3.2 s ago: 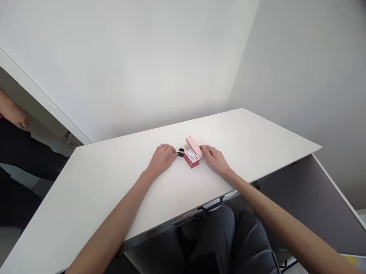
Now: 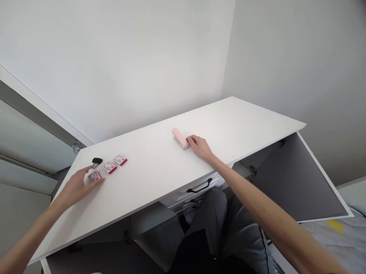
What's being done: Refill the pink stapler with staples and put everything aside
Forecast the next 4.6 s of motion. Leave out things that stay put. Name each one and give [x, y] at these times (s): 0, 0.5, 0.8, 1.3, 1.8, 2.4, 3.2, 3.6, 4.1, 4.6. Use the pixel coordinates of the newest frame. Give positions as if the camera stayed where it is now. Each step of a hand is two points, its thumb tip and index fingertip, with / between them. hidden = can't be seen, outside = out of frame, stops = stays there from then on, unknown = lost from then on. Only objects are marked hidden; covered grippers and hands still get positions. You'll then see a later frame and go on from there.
pink stapler: [180, 139] [180, 140] [178, 145] [176, 144] [179, 144] [178, 147] [176, 149] stops
left hand: [104, 177]/[96, 168] [157, 158]/[157, 151] [174, 150]/[175, 147] [175, 150]/[176, 148] [177, 154]/[176, 149] [175, 153]/[175, 154] [174, 152]/[174, 154] [175, 151]/[174, 153] [159, 140]/[158, 142] [130, 165]/[128, 159]
right hand: [190, 138]/[186, 143] [186, 145]/[183, 141] [181, 147]/[179, 143] [172, 143]/[173, 143] [175, 141]/[175, 143] [175, 146]/[175, 145] stops

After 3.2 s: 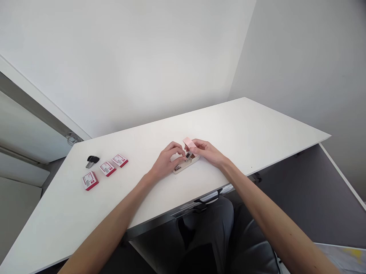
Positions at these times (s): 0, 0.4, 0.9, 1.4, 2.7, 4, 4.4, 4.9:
pink stapler: [188, 154] [188, 156] [189, 156] [190, 155] [146, 149] [127, 152] stops
red and white staple box: [120, 161] [120, 161] [120, 161] [120, 161] [120, 161] hidden [121, 165] [166, 161]
left hand: [187, 157]/[185, 159] [188, 156]/[186, 158] [168, 141]/[166, 142] [133, 168]/[130, 161] [125, 177]/[126, 175] [132, 166]/[126, 163] [130, 170]/[118, 157] [174, 174]/[164, 152]
right hand: [190, 149]/[187, 149] [189, 151]/[186, 150] [190, 149]/[187, 148] [189, 151]/[187, 150] [144, 153]/[145, 146] [158, 166]/[157, 163] [162, 176]/[161, 171] [168, 170]/[162, 167]

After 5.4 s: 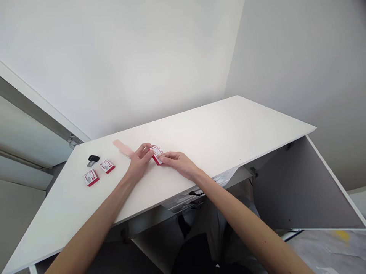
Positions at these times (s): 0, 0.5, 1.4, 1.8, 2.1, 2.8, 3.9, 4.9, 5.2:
red and white staple box: [157, 155] [155, 151] [160, 150] [161, 151] [159, 155] [112, 163] hidden [110, 166] [110, 166]
red and white staple box: [108, 166] [108, 166] [108, 166] [108, 166] [108, 166] [108, 166] [108, 166] [108, 166] [102, 172]
left hand: [153, 150]/[151, 149] [150, 146]/[151, 150] [154, 150]/[153, 143] [161, 154]/[159, 141] [168, 163]/[157, 141] [119, 166]/[107, 159] [139, 156]/[133, 148] [107, 176]/[98, 169] [104, 178]/[94, 168]
right hand: [159, 159]/[157, 159] [163, 153]/[163, 152] [173, 146]/[168, 150] [170, 148]/[165, 149] [165, 151]/[158, 152] [166, 155]/[161, 162] [165, 159]/[162, 164] [183, 152]/[182, 157] [182, 152]/[181, 157]

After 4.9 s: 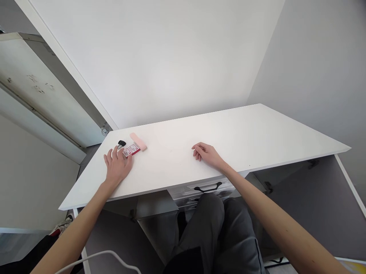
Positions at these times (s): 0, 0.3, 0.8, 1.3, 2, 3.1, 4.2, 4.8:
red and white staple box: [134, 149] [134, 149] [134, 148] [134, 148] [135, 148] [183, 150] [167, 146] [167, 146]
red and white staple box: [127, 153] [127, 152] [127, 152] [127, 152] [129, 154] [175, 149] hidden [163, 151]
red and white staple box: [120, 156] [120, 157] [122, 156] hidden hidden [167, 151] [162, 147] [163, 142]
left hand: [131, 156]/[124, 149] [128, 157]/[122, 149] [133, 154]/[128, 146] [134, 154]/[128, 147] [138, 154]/[130, 145] [177, 157]/[173, 147] [163, 138]/[169, 141] [163, 137]/[166, 136]
right hand: [194, 147]/[193, 151] [193, 147]/[192, 151] [193, 148]/[191, 152] [192, 148]/[191, 152] [194, 148]/[193, 152] [184, 157]/[186, 145] [164, 153]/[162, 140] [170, 147]/[163, 139]

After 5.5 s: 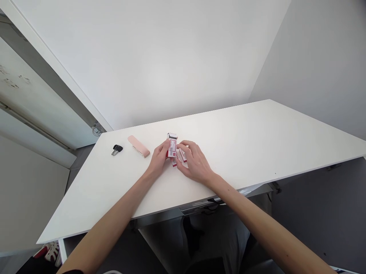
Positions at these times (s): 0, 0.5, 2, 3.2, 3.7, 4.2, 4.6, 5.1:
red and white staple box: [172, 147] [175, 150] [173, 145] [171, 146] [164, 143] [171, 146] [176, 150] [172, 147]
left hand: [170, 139]/[177, 148] [174, 141]/[176, 153] [175, 146]/[179, 143] [173, 141]/[173, 143] [165, 136]/[161, 149] [173, 140]/[170, 149] [178, 145]/[179, 148] [176, 142]/[173, 147]
right hand: [178, 158]/[175, 145] [184, 152]/[180, 140] [183, 152]/[182, 157] [186, 153]/[182, 153] [197, 149]/[192, 149] [194, 144]/[192, 142] [185, 149]/[185, 149] [196, 143]/[196, 145]

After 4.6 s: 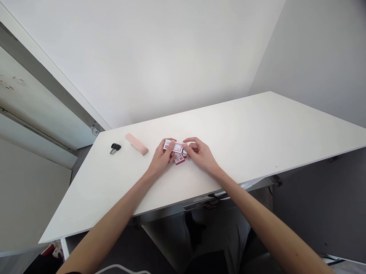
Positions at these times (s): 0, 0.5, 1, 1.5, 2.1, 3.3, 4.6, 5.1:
pink stapler: [137, 144] [137, 144] [136, 141] [135, 139] [151, 137] [168, 151] [169, 153] [168, 154]
red and white staple box: [173, 146] [169, 144] [177, 165] stops
left hand: [176, 141]/[177, 145] [173, 139]/[170, 143] [156, 138]/[150, 132] [143, 144]/[134, 133] [146, 130]/[150, 130] [168, 138]/[172, 147] [169, 141]/[174, 152] [169, 142]/[171, 154]
right hand: [183, 144]/[183, 145] [194, 138]/[194, 140] [201, 142]/[199, 139] [200, 148]/[196, 143] [197, 147]/[196, 147] [188, 145]/[186, 141] [180, 159]/[177, 153] [181, 163]/[177, 157]

